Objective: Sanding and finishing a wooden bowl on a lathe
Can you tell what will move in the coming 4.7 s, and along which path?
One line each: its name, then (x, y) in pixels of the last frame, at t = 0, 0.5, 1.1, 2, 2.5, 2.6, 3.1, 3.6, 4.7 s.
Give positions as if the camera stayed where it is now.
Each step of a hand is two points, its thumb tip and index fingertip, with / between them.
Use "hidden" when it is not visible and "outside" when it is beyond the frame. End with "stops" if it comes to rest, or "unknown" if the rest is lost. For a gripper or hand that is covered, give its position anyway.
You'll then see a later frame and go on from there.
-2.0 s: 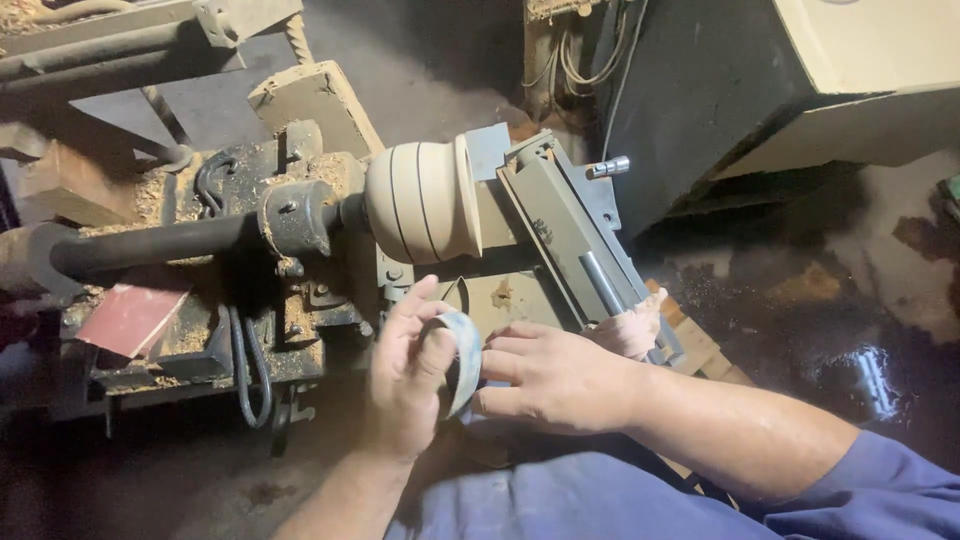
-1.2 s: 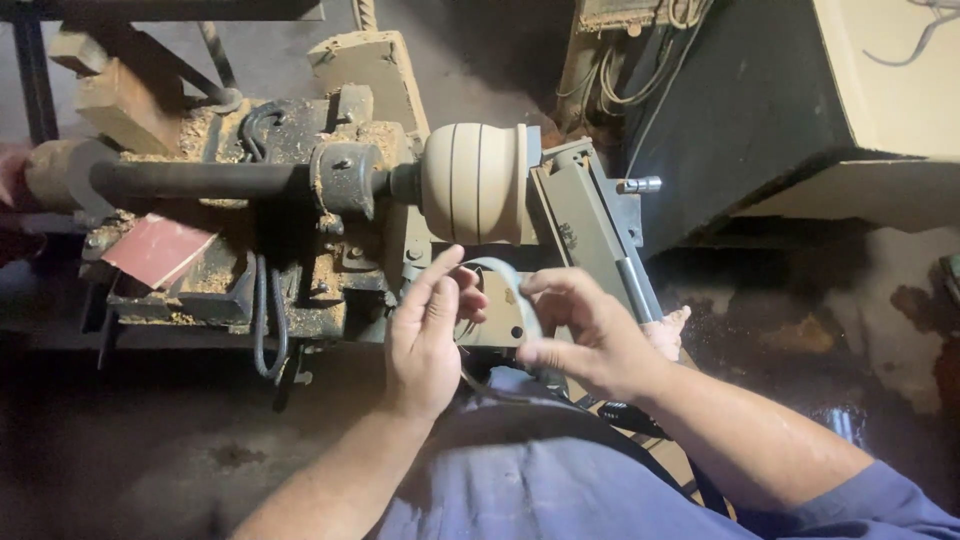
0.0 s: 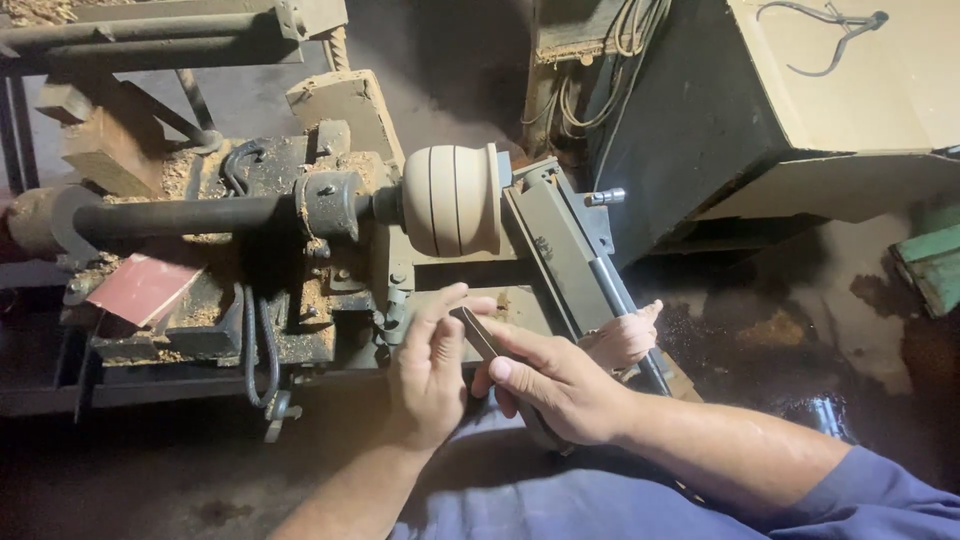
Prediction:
grey sanding strip: (487, 348) (514, 273) (495, 281) (511, 214) (506, 239) (507, 240) (505, 242) hidden hidden
left hand: (453, 327)/(464, 289) (476, 371)/(484, 347) (467, 393)/(482, 387) (492, 371)/(499, 361) (490, 372)/(498, 359) (490, 371)/(496, 358) (488, 373)/(495, 361) (468, 386)/(477, 372) (436, 398)/(452, 381)
right hand: (496, 368)/(459, 323) (515, 285)/(514, 248) (482, 295)/(472, 240) (553, 223)/(501, 211) (534, 246)/(502, 234) (534, 249)/(500, 233) (527, 253)/(502, 232) (523, 226)/(514, 237) (476, 234)/(467, 222)

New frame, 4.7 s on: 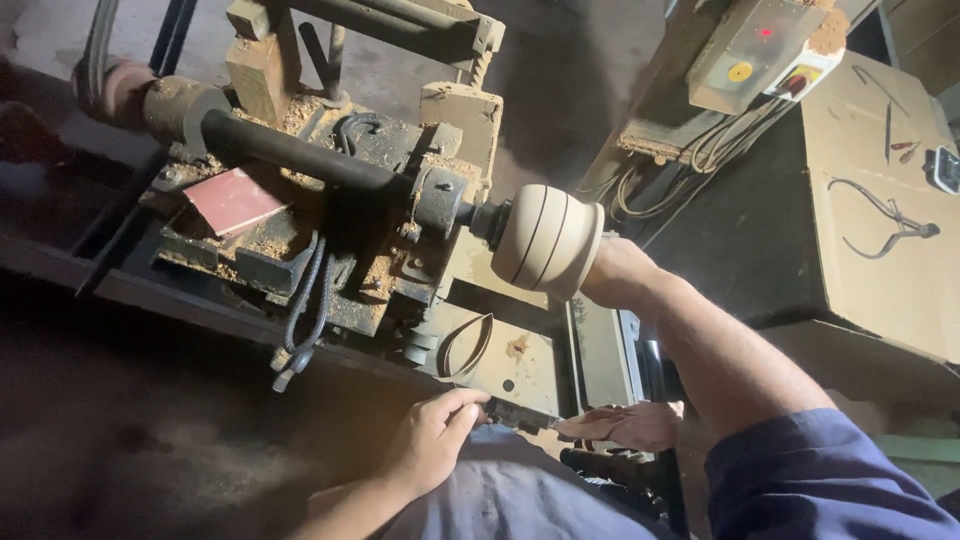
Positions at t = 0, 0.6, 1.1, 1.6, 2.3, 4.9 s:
grey sanding strip: hidden (609, 236) (594, 275) (579, 318) (549, 365) (127, 267)
left hand: (472, 408)/(488, 398) (477, 405)/(493, 396) (481, 408)/(497, 396) (476, 410)/(496, 404) (449, 412)/(459, 403) (93, 244)/(89, 234)
right hand: (562, 275)/(553, 261) (560, 270)/(548, 254) (570, 282)/(554, 268) (588, 322)/(567, 319) (535, 341)/(538, 313) (500, 473)/(487, 425)

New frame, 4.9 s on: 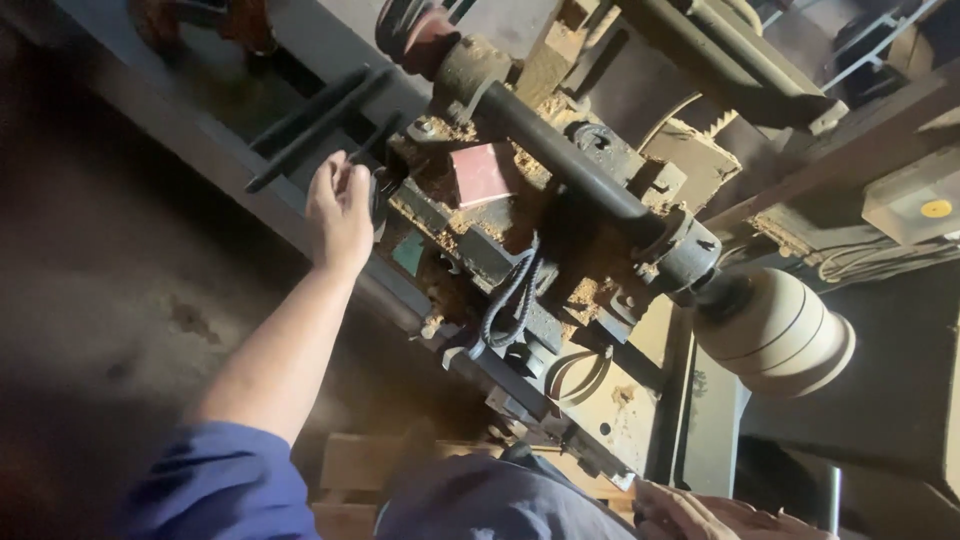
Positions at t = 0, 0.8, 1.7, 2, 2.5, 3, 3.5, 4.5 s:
red sandpaper sheet: (482, 174) (624, 370) (773, 382) (813, 389) (809, 329) (771, 295) (777, 300) (755, 275)
left hand: (363, 173)/(351, 158) (633, 353)/(644, 342) (815, 364)/(797, 346) (835, 418)/(881, 404) (836, 376)/(847, 354) (815, 339)/(838, 312) (837, 354)/(852, 326) (786, 341)/(825, 311)
right hand: (643, 533)/(634, 478) (721, 513)/(789, 451) (842, 445)/(817, 450) (866, 429)/(860, 427) (857, 311)/(865, 303) (811, 273)/(808, 272) (818, 278)/(814, 277) (793, 272)/(790, 275)

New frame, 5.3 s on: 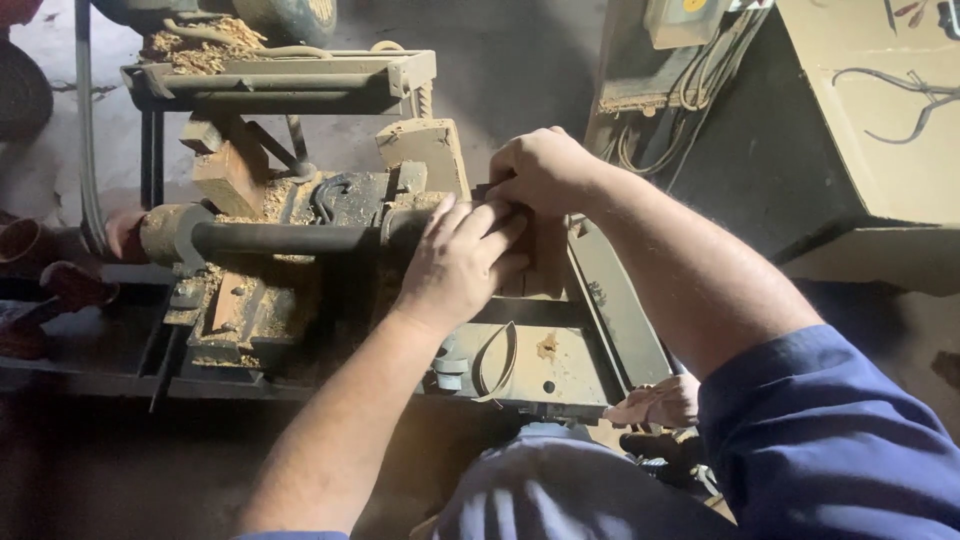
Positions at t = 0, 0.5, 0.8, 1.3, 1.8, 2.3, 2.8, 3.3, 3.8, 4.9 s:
red sandpaper sheet: (502, 213) (521, 197) (527, 196) (528, 197) (533, 204) (531, 203) (507, 200) (479, 210) (475, 219) (491, 308)
left hand: (516, 251)/(513, 234) (522, 250)/(525, 246) (529, 245)/(530, 241) (528, 252)/(528, 251) (529, 265)/(529, 264) (535, 262)/(531, 259) (510, 240)/(511, 218) (493, 254)/(488, 217) (491, 264)/(486, 227) (494, 323)/(494, 313)
right hand: (492, 195)/(493, 193) (516, 192)/(515, 184) (523, 190)/(522, 183) (525, 193)/(528, 188) (529, 196)/(534, 194) (523, 195)/(525, 190) (498, 191)/(507, 187) (472, 201)/(484, 195) (473, 207)/(486, 196) (498, 378)/(489, 353)

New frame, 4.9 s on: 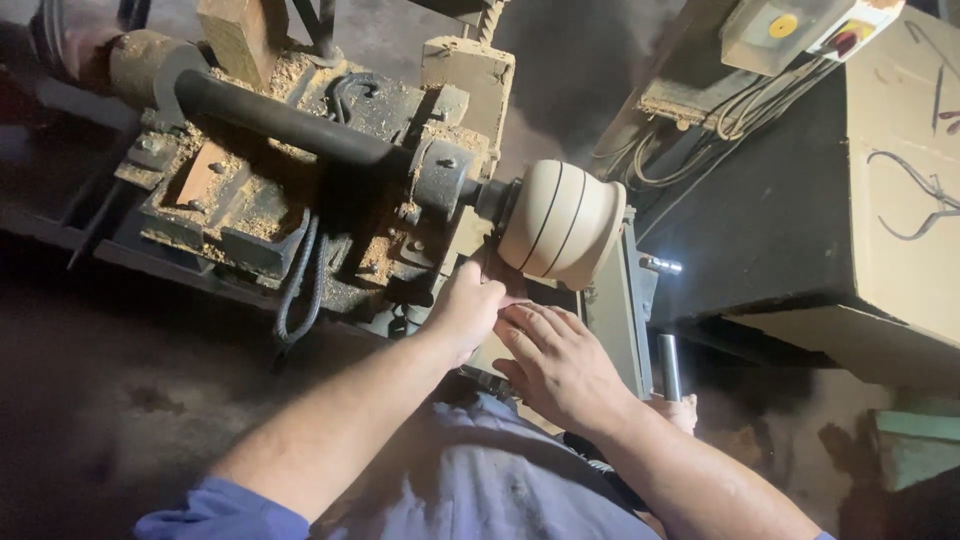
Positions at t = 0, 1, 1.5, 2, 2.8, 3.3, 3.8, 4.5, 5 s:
red sandpaper sheet: (506, 282) (563, 302) (566, 303) (566, 297) (537, 307) (528, 294) (517, 290) (505, 290) (532, 293)
left hand: (502, 298)/(499, 285) (565, 312)/(564, 313) (561, 315)/(564, 312) (562, 302)/(568, 291) (509, 302)/(509, 288) (536, 297)/(535, 295) (521, 291)/(515, 295) (516, 294)/(517, 291) (526, 298)/(526, 290)
right hand: (498, 360)/(498, 332) (525, 370)/(542, 358) (518, 395)/(531, 359) (518, 391)/(537, 366) (540, 337)/(571, 358) (541, 316)/(545, 352) (522, 327)/(524, 340) (509, 341)/(516, 335) (532, 324)/(545, 331)

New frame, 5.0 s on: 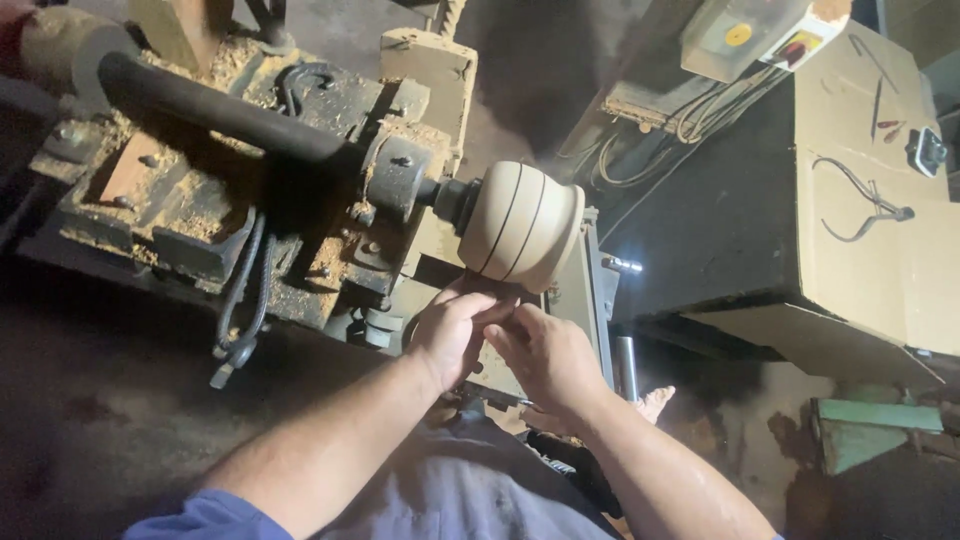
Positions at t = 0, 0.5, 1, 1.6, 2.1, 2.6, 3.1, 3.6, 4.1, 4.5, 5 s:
red sandpaper sheet: (492, 295) (479, 294) (470, 287) (494, 302) (498, 309) (503, 306) (524, 300) stops
left hand: (486, 301)/(487, 292) (477, 296)/(471, 288) (474, 298)/(467, 291) (498, 298)/(488, 299) (497, 300)/(494, 291) (503, 298)/(507, 297) (529, 311)/(523, 324) (526, 306)/(522, 306) (532, 312)/(530, 312) (528, 313)/(528, 308) (526, 307)/(523, 323)
right hand: (491, 328)/(505, 335) (488, 344)/(498, 334) (481, 344)/(490, 325) (505, 309)/(508, 343) (513, 325)/(504, 351) (512, 328)/(512, 360) (519, 328)/(528, 360) (519, 338)/(531, 358) (505, 343)/(529, 360) (505, 350)/(530, 368) (497, 351)/(522, 348)

